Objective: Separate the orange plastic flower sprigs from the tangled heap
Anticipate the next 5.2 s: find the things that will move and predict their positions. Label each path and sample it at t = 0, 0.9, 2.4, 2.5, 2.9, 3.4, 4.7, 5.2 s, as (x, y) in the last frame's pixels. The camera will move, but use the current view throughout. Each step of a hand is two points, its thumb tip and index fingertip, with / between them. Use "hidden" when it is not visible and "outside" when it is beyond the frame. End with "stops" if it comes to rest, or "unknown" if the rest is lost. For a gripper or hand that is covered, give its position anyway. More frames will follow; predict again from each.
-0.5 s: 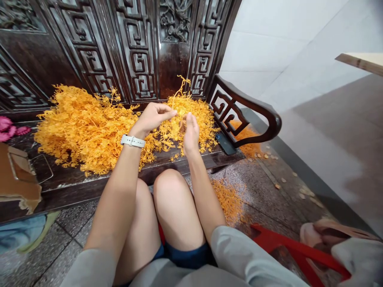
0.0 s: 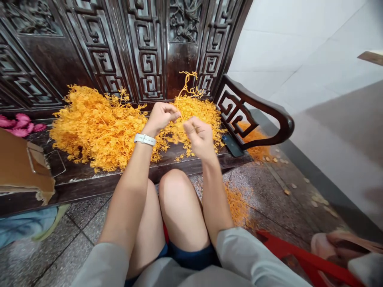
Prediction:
orange plastic flower sprig with branching stem: (184, 94) (148, 96) (136, 94) (138, 93) (146, 93) (181, 101) (180, 108) (134, 97)
small orange plastic flower tuft: hidden (213, 30) (287, 239) hidden hidden hidden hidden hidden
left hand: (184, 115)/(178, 118) (152, 90)/(151, 97) (151, 92)/(152, 101) (150, 89)/(152, 100) (164, 90)/(165, 102) (184, 106)/(180, 112) (182, 94)/(183, 113) (134, 85)/(144, 104)
right hand: (182, 124)/(186, 136) (206, 114)/(195, 114) (263, 148)/(236, 149) unknown

